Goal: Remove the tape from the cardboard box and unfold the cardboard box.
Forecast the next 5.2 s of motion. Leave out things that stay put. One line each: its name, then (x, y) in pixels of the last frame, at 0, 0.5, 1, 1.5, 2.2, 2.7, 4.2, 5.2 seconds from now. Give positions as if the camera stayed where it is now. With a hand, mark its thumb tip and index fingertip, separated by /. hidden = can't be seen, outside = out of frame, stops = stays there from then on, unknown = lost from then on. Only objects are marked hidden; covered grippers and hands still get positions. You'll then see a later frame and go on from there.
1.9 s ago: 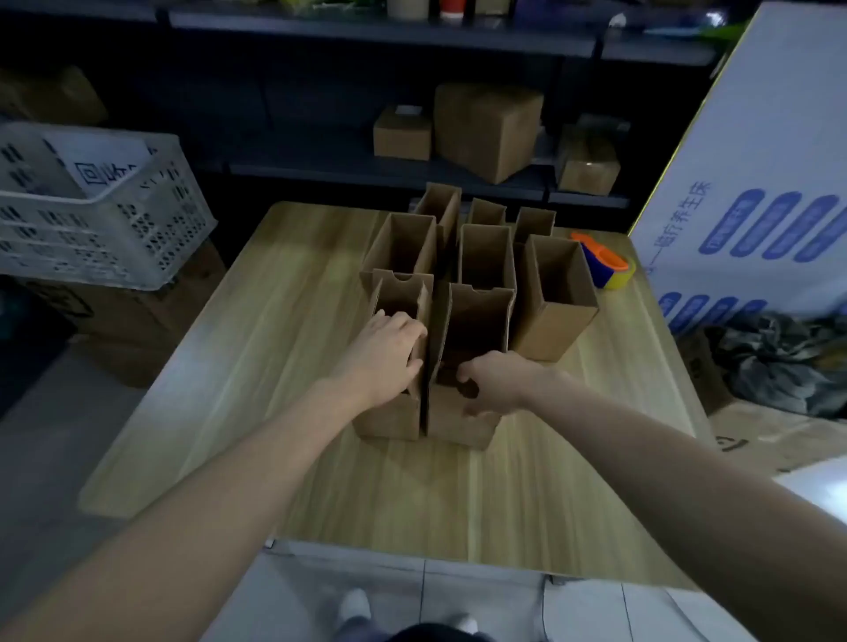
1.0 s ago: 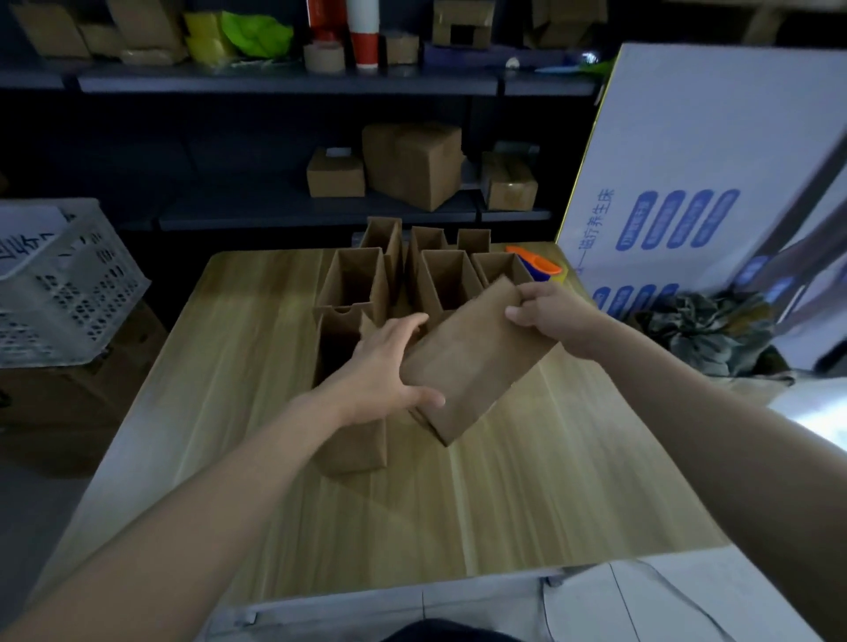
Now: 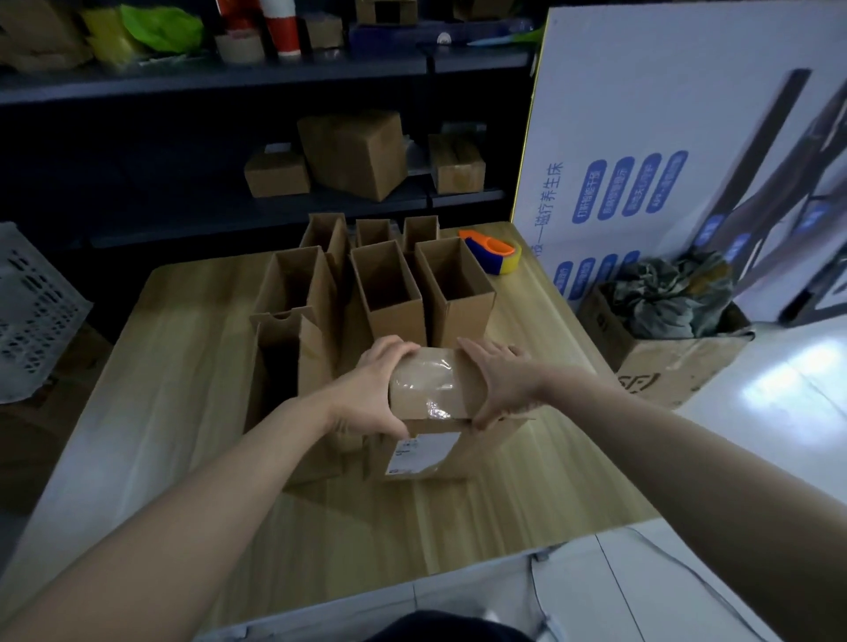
cardboard box with white label: (441, 413) (430, 433) stops
left hand: (415, 438)/(422, 347) (412, 402)/(406, 390) (420, 387)/(413, 383) (403, 389)/(409, 372) (407, 384)/(408, 388) (402, 384)/(406, 388) (401, 383)/(407, 381) (416, 403)/(407, 403)
right hand: (467, 426)/(458, 331) (435, 435)/(425, 344) (435, 441)/(423, 346) (437, 447)/(423, 350) (437, 455)/(421, 355) stops

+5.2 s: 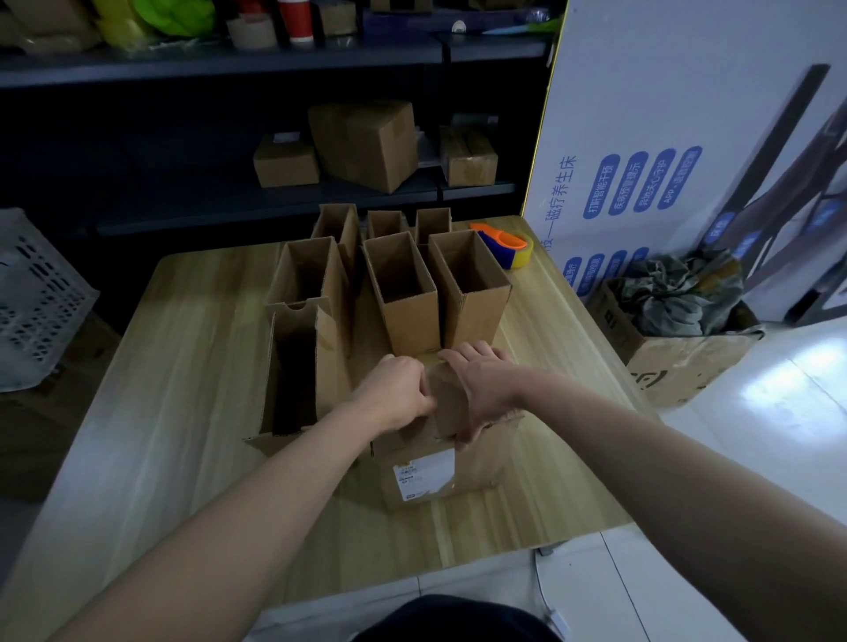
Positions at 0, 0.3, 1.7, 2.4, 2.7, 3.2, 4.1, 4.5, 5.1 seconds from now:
cardboard box with white label: (443, 429) (444, 429) (439, 426) (437, 429) (439, 427) (438, 424) (446, 432) (465, 374) (485, 406)
left hand: (436, 396)/(426, 396) (439, 398)/(429, 395) (418, 371)/(415, 375) (412, 374)/(415, 378) (414, 378)/(418, 377) (375, 375)/(374, 378) (427, 440)/(416, 348) (425, 369)/(401, 327) (468, 405)/(449, 320)
right hand: (451, 445)/(436, 347) (452, 446)/(437, 346) (450, 443)/(436, 345) (451, 447)/(433, 347) (450, 445)/(432, 348) (450, 434)/(432, 341) (433, 410)/(429, 335) (472, 348)/(484, 320) (508, 335)/(506, 335)

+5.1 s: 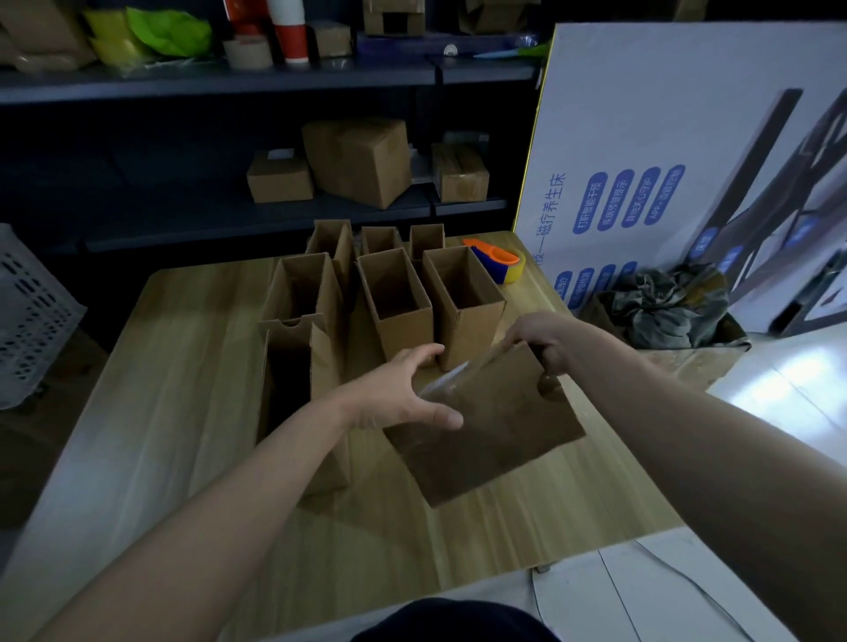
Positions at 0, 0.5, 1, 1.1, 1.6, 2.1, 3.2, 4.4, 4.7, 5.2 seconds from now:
cardboard box with white label: (483, 424) (474, 403) (449, 437) (446, 438) (445, 438) (446, 440) stops
left hand: (467, 423)/(446, 337) (441, 456)/(422, 337) (441, 464)/(412, 366) (440, 457)/(417, 376) (410, 418)/(403, 394) (408, 412)/(408, 416) (405, 437)/(402, 436) (391, 437)/(392, 439) (402, 429)/(402, 433) (395, 425)/(399, 432)
right hand: (504, 351)/(502, 351) (509, 345)/(511, 363) (471, 452)/(442, 351) (478, 452)/(447, 353) (478, 450)/(449, 356) (481, 454)/(451, 358) (489, 452)/(453, 358) (481, 453)/(450, 358) stops

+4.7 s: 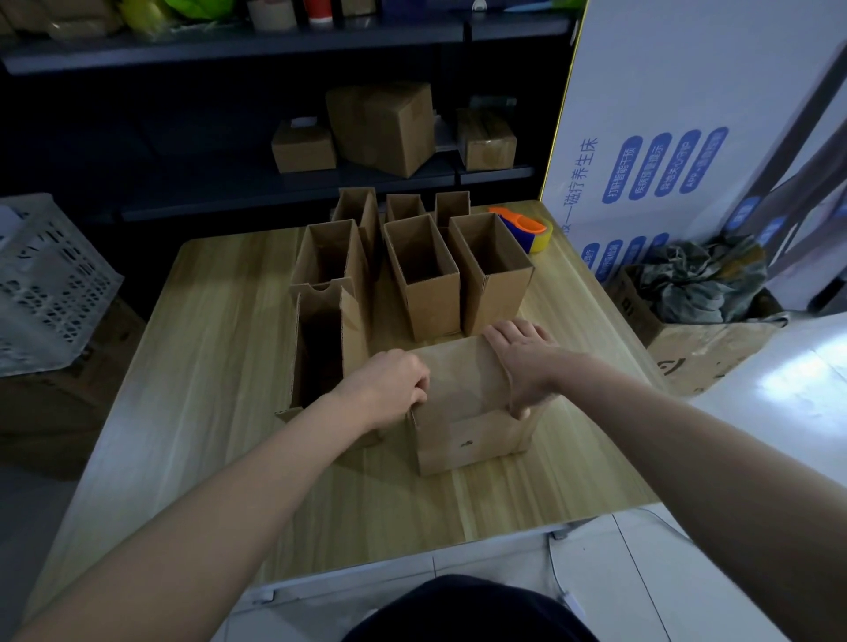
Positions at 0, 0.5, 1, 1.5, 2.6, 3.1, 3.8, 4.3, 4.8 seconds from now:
cardboard box with white label: (471, 402) (469, 402) (469, 401) (471, 399) (485, 374) (478, 374) (460, 383) stops
left hand: (432, 386)/(432, 390) (426, 382)/(429, 390) (428, 390)/(425, 390) (446, 375)/(442, 381) (422, 335)/(427, 326) (423, 342)/(428, 333) (399, 323)/(397, 326) (415, 349)/(410, 333) (396, 361)/(393, 346)
right hand: (509, 412)/(480, 321) (505, 414)/(478, 321) (466, 415)/(459, 324) (465, 412)/(456, 327) (487, 386)/(485, 295) (475, 388)/(469, 302) (451, 400)/(438, 316) (441, 403)/(435, 315) (438, 401)/(431, 316)

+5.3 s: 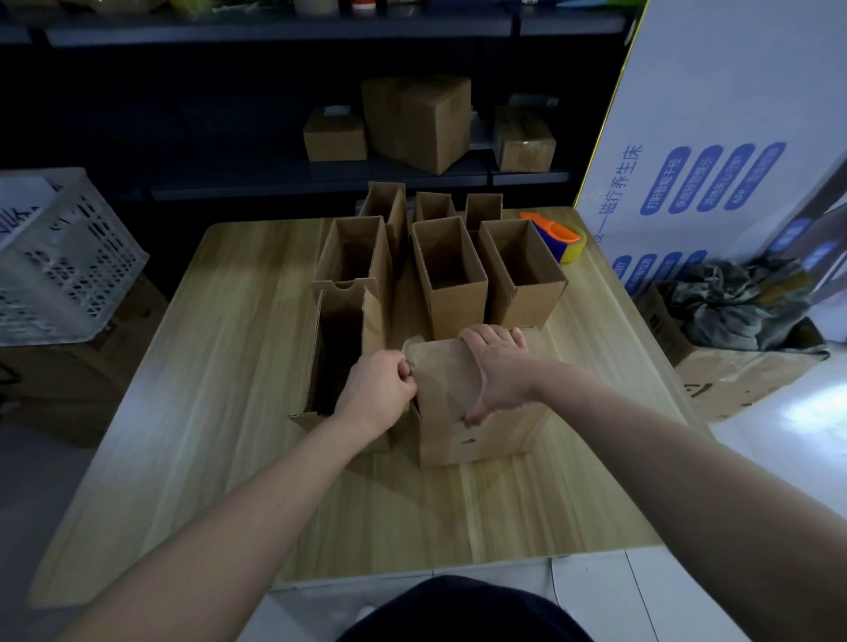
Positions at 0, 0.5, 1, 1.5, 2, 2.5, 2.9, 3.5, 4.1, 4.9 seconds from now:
cardboard box with white label: (476, 400) (483, 400) (487, 403) (496, 398) (496, 399) (495, 405) (499, 407) (506, 410) (509, 412) (506, 420)
strip of clear tape: (413, 355) (421, 354) (425, 355) (443, 343) (450, 345) (472, 334) (482, 334) (501, 335) (508, 338) (507, 346)
left hand: (410, 375)/(412, 376) (417, 381)/(416, 376) (423, 378)/(425, 384) (445, 360)/(442, 368) (453, 368)/(453, 371) (482, 368)/(477, 354) (491, 367)/(497, 361) (502, 360)/(504, 354) (507, 364)/(505, 369) (528, 391)/(523, 361)
right hand: (459, 418)/(457, 324) (469, 418)/(467, 326) (475, 424)/(471, 328) (489, 414)/(489, 321) (491, 417)/(489, 316) (490, 407)/(487, 307) (497, 410)/(498, 309) (503, 414)/(515, 308) (507, 418)/(521, 312) (521, 401)/(522, 319)

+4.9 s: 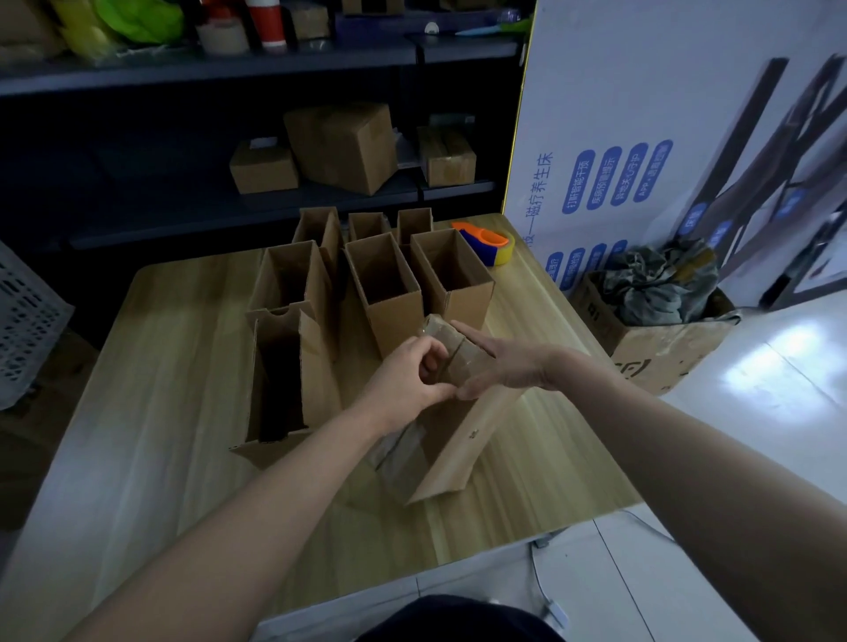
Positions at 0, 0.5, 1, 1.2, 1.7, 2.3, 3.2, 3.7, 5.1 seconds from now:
cardboard box with white label: (443, 417) (429, 421) (423, 423) (425, 421) (421, 412) (417, 408) (412, 408) (414, 406) (374, 421)
strip of clear tape: (434, 347) (424, 366) (412, 387) (422, 386) (408, 386) (400, 391) (383, 379) (383, 376) (352, 347)
left hand: (458, 386)/(451, 359) (427, 349)/(436, 332) (429, 357)/(439, 348) (425, 359)/(432, 359) (384, 354)/(395, 367) (396, 351)/(379, 305) (374, 330)/(368, 341) (376, 335)/(375, 306) (349, 327)/(363, 328)
right hand: (454, 397)/(450, 320) (426, 404)/(416, 334) (439, 399)/(411, 342) (442, 391)/(408, 338) (435, 368)/(408, 328) (431, 361)/(410, 320) (416, 361)/(398, 325) (426, 357)/(411, 324) (412, 389)/(403, 329)

